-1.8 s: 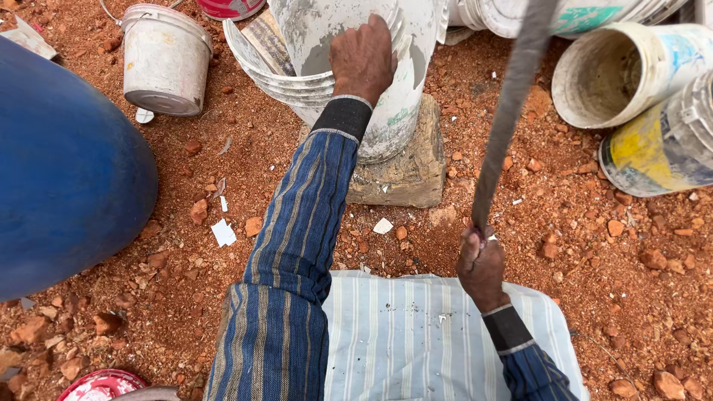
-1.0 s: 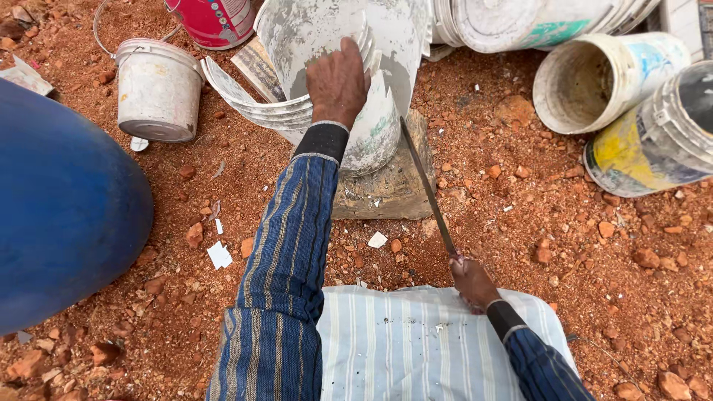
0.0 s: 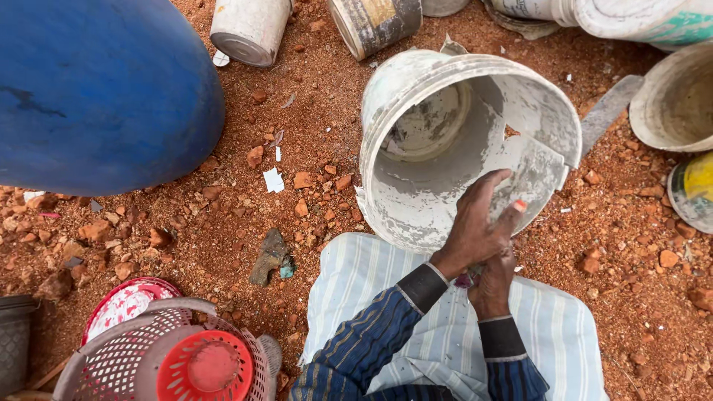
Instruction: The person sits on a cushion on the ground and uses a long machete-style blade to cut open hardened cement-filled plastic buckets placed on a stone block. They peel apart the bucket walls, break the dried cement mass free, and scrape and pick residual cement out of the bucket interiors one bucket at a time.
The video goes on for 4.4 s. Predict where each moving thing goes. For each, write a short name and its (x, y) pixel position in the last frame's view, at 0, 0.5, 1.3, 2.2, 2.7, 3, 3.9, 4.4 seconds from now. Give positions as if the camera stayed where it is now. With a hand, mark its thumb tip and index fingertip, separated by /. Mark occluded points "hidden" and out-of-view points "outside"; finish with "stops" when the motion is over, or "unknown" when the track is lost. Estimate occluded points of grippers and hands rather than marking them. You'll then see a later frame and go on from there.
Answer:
long machete: (596, 123) (580, 76) (494, 188) (469, 161) (520, 201) (484, 173) (692, 260) (476, 187)
white cement-stained plastic bucket: (462, 150) (455, 97) (397, 44) (395, 34) (440, 59) (396, 94) (394, 85) (387, 76)
left hand: (524, 205)/(510, 166) (387, 110)/(388, 106) (431, 17)/(428, 13) (445, 20)/(443, 8) outside (319, 57)/(313, 37) (425, 118)/(426, 86) (432, 75)/(423, 49)
right hand: (495, 236)/(485, 235) (539, 116)/(546, 112) (505, 287)/(503, 298) (472, 242)/(472, 261) (486, 298)/(476, 317) (481, 276)/(475, 291) (565, 270)/(548, 274) (470, 262)/(472, 282)

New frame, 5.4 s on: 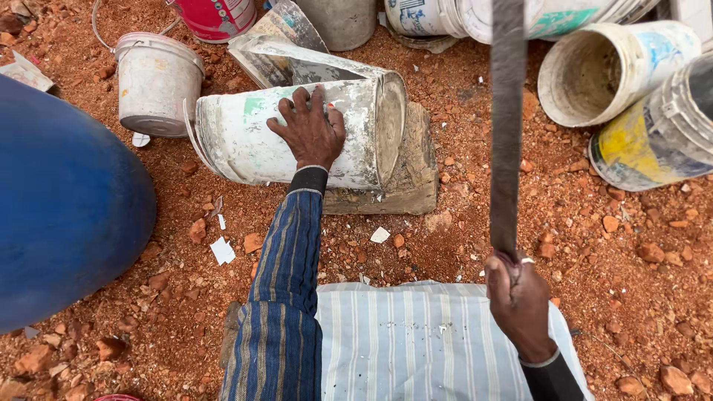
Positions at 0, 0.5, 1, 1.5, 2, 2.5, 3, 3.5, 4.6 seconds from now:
long machete: (506, 145) (430, 177) (419, 199) (427, 239) (421, 246) (427, 251) (422, 159) (415, 160) (414, 193)
white cement-stained plastic bucket: (301, 125) (291, 126) (297, 132) (297, 129) (306, 146) (328, 146) (308, 119) (298, 133) (314, 159)
left hand: (333, 112)/(321, 90) (328, 116)/(313, 93) (320, 121)/(299, 102) (313, 117)/(298, 97) (302, 173)/(289, 145) (318, 190)/(315, 171) (282, 122)/(279, 109) (276, 137)/(275, 113) (318, 209)/(315, 208)
right hand: (498, 266)/(500, 267) (464, 269)/(468, 274) (450, 277)/(456, 298) (462, 304)/(463, 317) (454, 303)/(445, 325) (455, 297)/(443, 320) (457, 214)/(436, 232) (433, 233)/(441, 250) (438, 233)/(451, 241)

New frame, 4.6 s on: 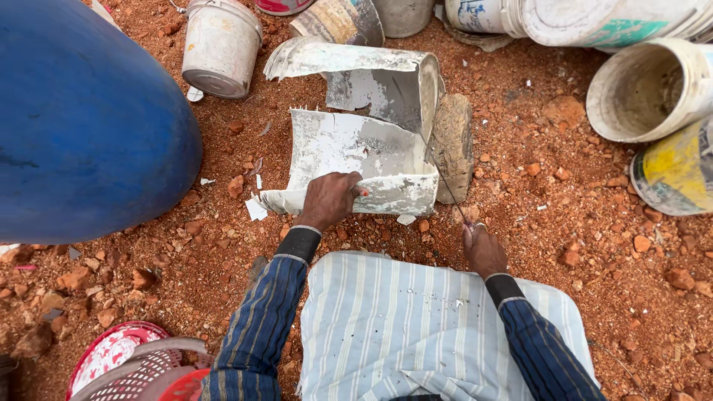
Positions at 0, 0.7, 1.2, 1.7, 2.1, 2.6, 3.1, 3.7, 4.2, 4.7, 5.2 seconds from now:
long machete: (446, 184) (403, 102) (498, 150) (454, 173) (465, 156) (480, 132) (501, 156) (551, 132) (416, 155) (614, 135) (460, 201)
white cement-stained plastic bucket: (356, 134) (286, 68) (354, 84) (369, 129) (362, 130) (371, 115) (394, 87) (365, 75) (331, 95) (322, 106) (317, 132)
left hand: (355, 180)/(351, 179) (223, 25)/(224, 40) (332, 58)/(327, 67) (374, 172)/(367, 167) (279, 153)/(245, 142) (292, 151)/(276, 121) (320, 107)/(303, 71) (288, 103)/(256, 81) (261, 142)/(248, 124) (265, 166)/(248, 147) (301, 199)/(264, 201)
right hand: (463, 225)/(475, 235) (449, 200)/(456, 211) (504, 260)/(501, 268) (503, 255)/(513, 264) (493, 238)/(506, 237) (492, 193)/(480, 211) (487, 220)/(478, 236) (503, 229)/(486, 234) (420, 206)/(415, 219) (483, 179)/(464, 182) (457, 259)/(460, 273)

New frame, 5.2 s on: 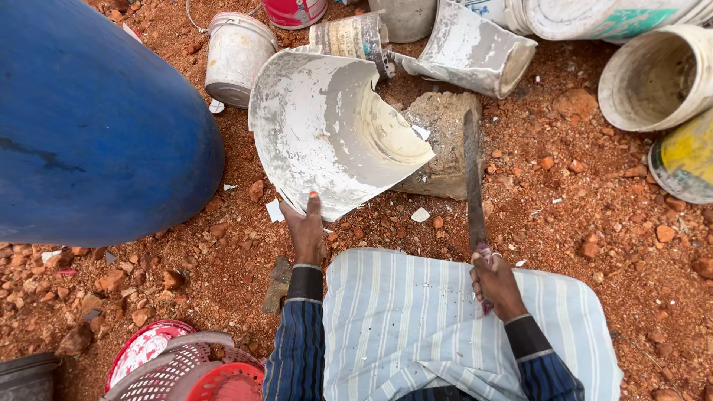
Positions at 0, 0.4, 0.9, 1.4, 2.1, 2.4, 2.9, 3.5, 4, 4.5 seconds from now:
long machete: (474, 195) (497, 224) (534, 222) (513, 203) (553, 43) (420, 144) (431, 115) (548, 95) (452, 127) (549, 137)
white cement-stained plastic bucket: (332, 134) (334, 142) (382, 147) (347, 134) (415, 146) (423, 145) (404, 128) (406, 137) (388, 115) (369, 93)
left hand: (318, 198)/(283, 202) (286, 161)/(264, 169) (403, 183)/(428, 173) (318, 165)/(290, 154) (384, 186)/(353, 174) (399, 195)/(373, 172) (384, 169)/(355, 159) (390, 199)/(361, 170) (371, 174)/(343, 153) (356, 147)/(325, 122)
right hand: (473, 253)/(477, 267) (488, 287)/(487, 296) (496, 286)/(497, 295) (490, 286)/(487, 300) (510, 155)/(505, 143) (428, 193)/(433, 201) (461, 218)/(465, 231) (511, 101)/(494, 95) (457, 228)/(457, 233) (565, 189)/(544, 160)

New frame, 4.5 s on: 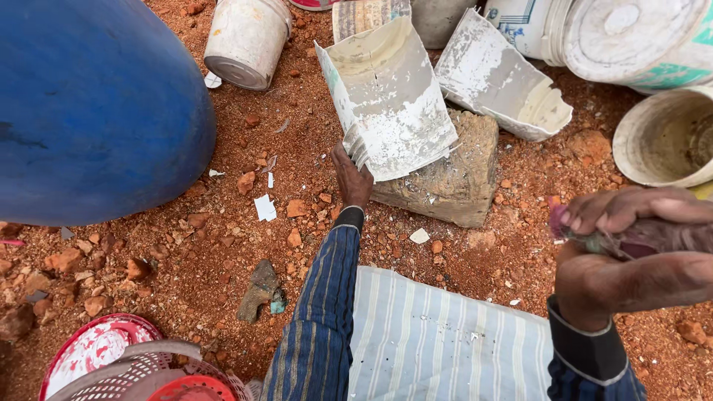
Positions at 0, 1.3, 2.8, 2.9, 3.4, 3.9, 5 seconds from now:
long machete: (657, 236) (462, 197) (448, 176) stops
white cement-stained plastic bucket: (388, 100) (351, 188) (348, 179) (345, 180) (372, 203) outside hidden
curved white bucket shard: hidden (428, 70) (349, 171) (346, 172) (384, 185) outside hidden
left hand: (365, 156)/(336, 125) (361, 226)/(351, 219) (345, 220)/(334, 220) (343, 219)/(329, 219) (362, 283)/(342, 262) outside (424, 226)/(405, 181)
right hand: (619, 268)/(590, 225) (473, 251)/(488, 254) (398, 230)/(405, 228) (397, 225)/(401, 229) (415, 256)/(425, 226) (250, 226)/(219, 139) (514, 149)/(537, 115)

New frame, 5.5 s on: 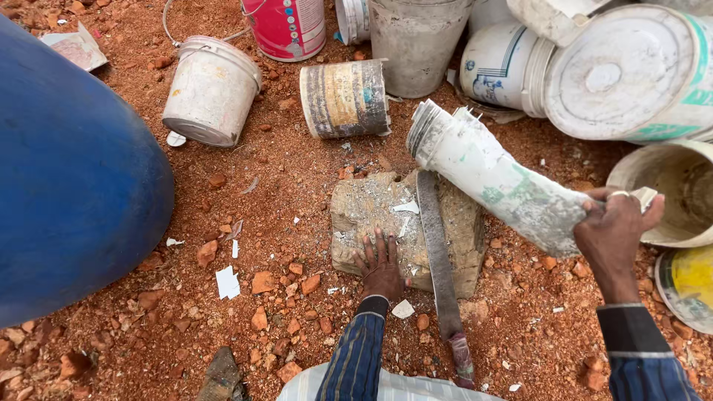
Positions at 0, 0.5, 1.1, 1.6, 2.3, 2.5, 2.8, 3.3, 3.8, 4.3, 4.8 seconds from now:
long machete: (439, 267) (439, 267) (445, 298) (483, 258) (412, 269) (415, 265) (623, 225) (433, 228) outside (459, 261) hidden
broken white bucket half: (513, 184) (409, 299) (372, 229) (380, 224) (392, 183) (390, 183) (390, 168) (386, 182) (395, 215) (401, 244) (403, 248)
left hand: (412, 276)/(392, 229) (297, 289)/(325, 270) (328, 273)/(309, 257) (339, 257)/(314, 242) (361, 224)/(335, 212) (358, 228)/(337, 213) (359, 221)/(336, 206) (351, 228)/(329, 216) (362, 261)/(337, 239) (368, 276)/(342, 247) (370, 286)/(344, 253)
right hand: (590, 204)/(587, 210) (521, 233)/(523, 226) (432, 346)/(464, 340) (490, 327)/(507, 322) (428, 340)/(435, 354) (427, 333)/(429, 355) (526, 316)/(502, 305) (446, 311)/(447, 332) (564, 317)/(533, 289) (455, 345)/(459, 346) (597, 277)/(560, 241)

